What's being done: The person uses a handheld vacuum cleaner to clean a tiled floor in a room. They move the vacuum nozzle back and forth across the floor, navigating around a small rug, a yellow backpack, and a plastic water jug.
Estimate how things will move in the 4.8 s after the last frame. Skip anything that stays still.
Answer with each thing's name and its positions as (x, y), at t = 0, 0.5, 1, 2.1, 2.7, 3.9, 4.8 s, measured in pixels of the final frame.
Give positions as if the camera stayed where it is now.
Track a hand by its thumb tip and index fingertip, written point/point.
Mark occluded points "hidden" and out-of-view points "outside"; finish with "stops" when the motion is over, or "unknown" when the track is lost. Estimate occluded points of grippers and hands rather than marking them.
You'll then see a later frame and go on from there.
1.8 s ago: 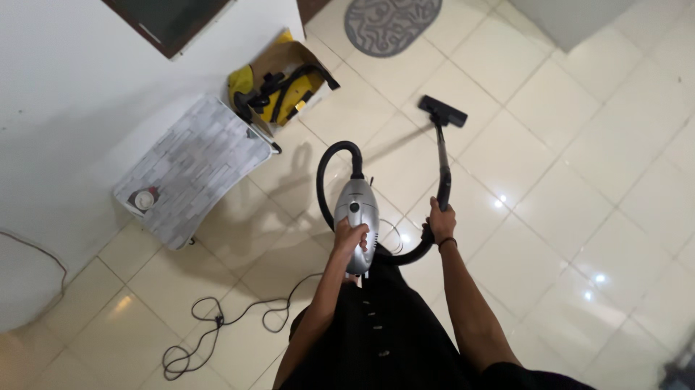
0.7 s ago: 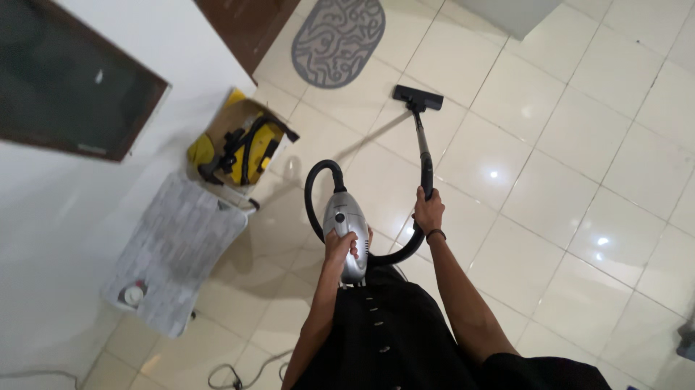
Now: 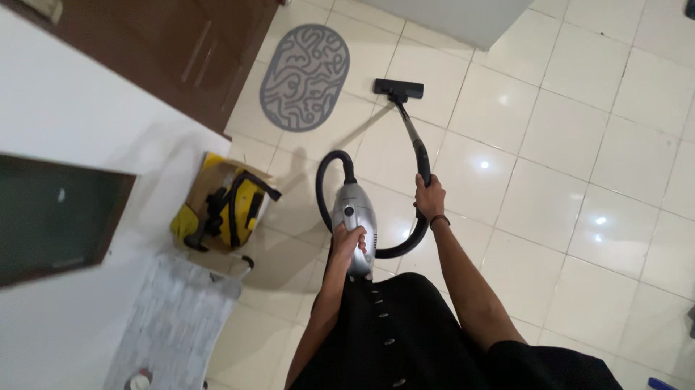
silver handheld vacuum cleaner with black hose and nozzle: (354, 220) (357, 214) (350, 211) (351, 204) (343, 234) (371, 171) (418, 132)
left hand: (364, 231)/(361, 227) (367, 225)/(363, 223) (360, 222)/(357, 221) (361, 213)/(358, 212) (355, 245)/(351, 242) (383, 181)/(380, 181) (436, 137)/(432, 137)
right hand: (417, 174)/(420, 182) (424, 154)/(427, 162) (424, 126)/(427, 135) (433, 120)/(435, 131) (404, 200)/(407, 205) (433, 80)/(438, 91) (474, 62)/(479, 71)

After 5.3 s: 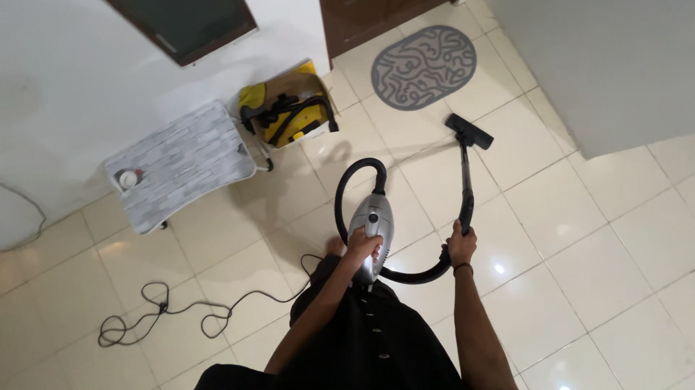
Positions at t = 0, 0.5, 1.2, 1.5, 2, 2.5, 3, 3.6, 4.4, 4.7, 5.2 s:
silver handheld vacuum cleaner with black hose and nozzle: (371, 227) (363, 231) (298, 252) (292, 252) (311, 252) (299, 285) (280, 301) (273, 279) (254, 274) (267, 273) (271, 286)
left hand: (381, 241)/(378, 240) (373, 243)/(371, 242) (306, 266)/(306, 264) (297, 267)/(295, 263) (311, 272)/(310, 269) (304, 303)/(303, 300) (283, 321)/(284, 316) (273, 298)/(272, 296) (254, 285)/(251, 282) (265, 284)/(263, 281) (271, 298)/(269, 293)
right hand: (457, 221)/(455, 229) (464, 221)/(465, 229) (413, 256)/(414, 263) (406, 261)/(408, 269) (404, 264)/(406, 272) (393, 277)/(395, 286) (378, 290)/(379, 298) (357, 299)/(355, 308) (354, 274)/(355, 283) (357, 276)/(354, 285) (357, 298)/(354, 309)

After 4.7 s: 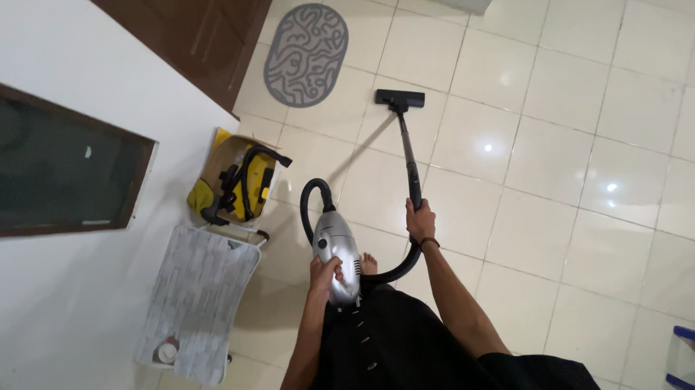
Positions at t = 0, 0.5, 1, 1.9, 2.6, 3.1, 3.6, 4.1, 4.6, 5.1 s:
silver handheld vacuum cleaner with black hose and nozzle: (336, 252) (346, 259) (317, 282) (314, 262) (317, 263) (320, 263) (328, 239) (328, 248) (336, 266) (336, 252)
left hand: (340, 261)/(337, 260) (353, 268)/(349, 265) (327, 287)/(323, 287) (319, 270)/(319, 275) (325, 267)/(323, 271) (327, 266)/(327, 270) (330, 248)/(326, 251) (335, 252)/(334, 256) (340, 270)/(339, 273) (342, 261)/(341, 264)
right hand: (407, 200)/(413, 209) (419, 216)/(424, 226) (368, 220)/(376, 226) (352, 174)/(365, 175) (367, 187)/(378, 190) (374, 177)/(385, 183) (373, 113)/(383, 121) (370, 160)/(379, 165) (369, 152)/(379, 155) (352, 121)/(359, 124)

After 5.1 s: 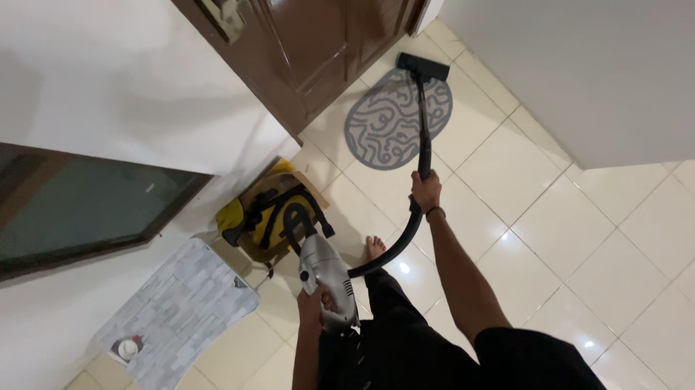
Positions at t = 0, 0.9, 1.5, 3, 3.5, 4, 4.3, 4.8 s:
silver handheld vacuum cleaner with black hose and nozzle: (326, 278) (314, 296) (293, 296) (256, 328) (258, 301) (270, 300) (275, 301) (269, 306)
left hand: (325, 288)/(322, 290) (319, 303)/(316, 306) (298, 303)/(295, 305) (255, 336)/(252, 341) (258, 310)/(255, 309) (268, 311)/(265, 308) (274, 310)/(271, 310) (267, 315)/(262, 320)
right hand: (415, 172)/(418, 177) (398, 230)/(402, 234) (360, 240)/(365, 242) (354, 251)/(364, 251) (326, 298)/(335, 299) (335, 286)/(342, 289) (329, 295)/(340, 297) (352, 264)/(360, 266)

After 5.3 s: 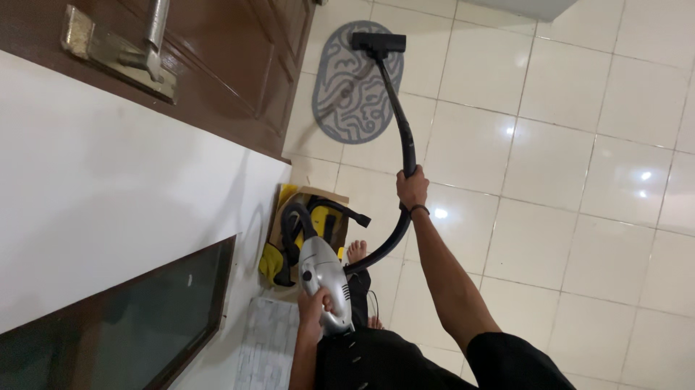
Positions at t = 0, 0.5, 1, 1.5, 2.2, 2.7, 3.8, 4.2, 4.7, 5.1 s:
silver handheld vacuum cleaner with black hose and nozzle: (325, 281) (345, 298) (350, 304) (360, 346) (367, 350) (424, 318) (530, 241) (576, 200) (638, 172) (655, 176)
left hand: (328, 290)/(325, 292) (350, 307)/(347, 312) (350, 311)/(348, 310) (358, 361)/(356, 356) (367, 362)/(363, 359) (426, 331)/(422, 324) (536, 255)/(530, 253) (585, 215)/(580, 212) (634, 181)/(629, 180) (646, 185)/(641, 189)
right hand: (400, 172)/(410, 172) (415, 249)/(423, 248) (432, 319)/(433, 323) (428, 376)/(422, 384) (443, 379)/(434, 384) (520, 339)/(507, 345) (621, 254)/(614, 264) (679, 204)/(671, 216) outside outside

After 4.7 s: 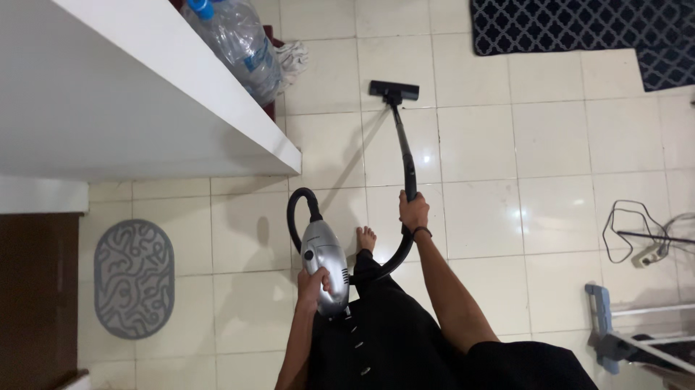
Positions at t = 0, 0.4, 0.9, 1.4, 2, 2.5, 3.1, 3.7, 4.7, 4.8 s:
silver handheld vacuum cleaner with black hose and nozzle: (325, 263) (339, 259) (347, 263) (349, 285) (349, 307) (347, 301) (337, 282) (334, 284) (340, 304) (337, 301)
left hand: (326, 271)/(324, 271) (343, 265)/(341, 269) (355, 269)/(354, 274) (355, 290)/(354, 292) (361, 318)/(356, 317) (356, 317)/(353, 315) (348, 298)/(346, 297) (346, 299)/(343, 294) (350, 321)/(348, 320) (348, 318)/(346, 318)
right hand: (400, 191)/(406, 201) (409, 183)/(412, 192) (408, 222)/(413, 231) (407, 211)/(412, 219) (398, 283)/(403, 289) (394, 282)/(400, 289) (374, 222)/(379, 228) (379, 230)/(383, 236) (389, 238)/(397, 244) (386, 225)/(395, 232)

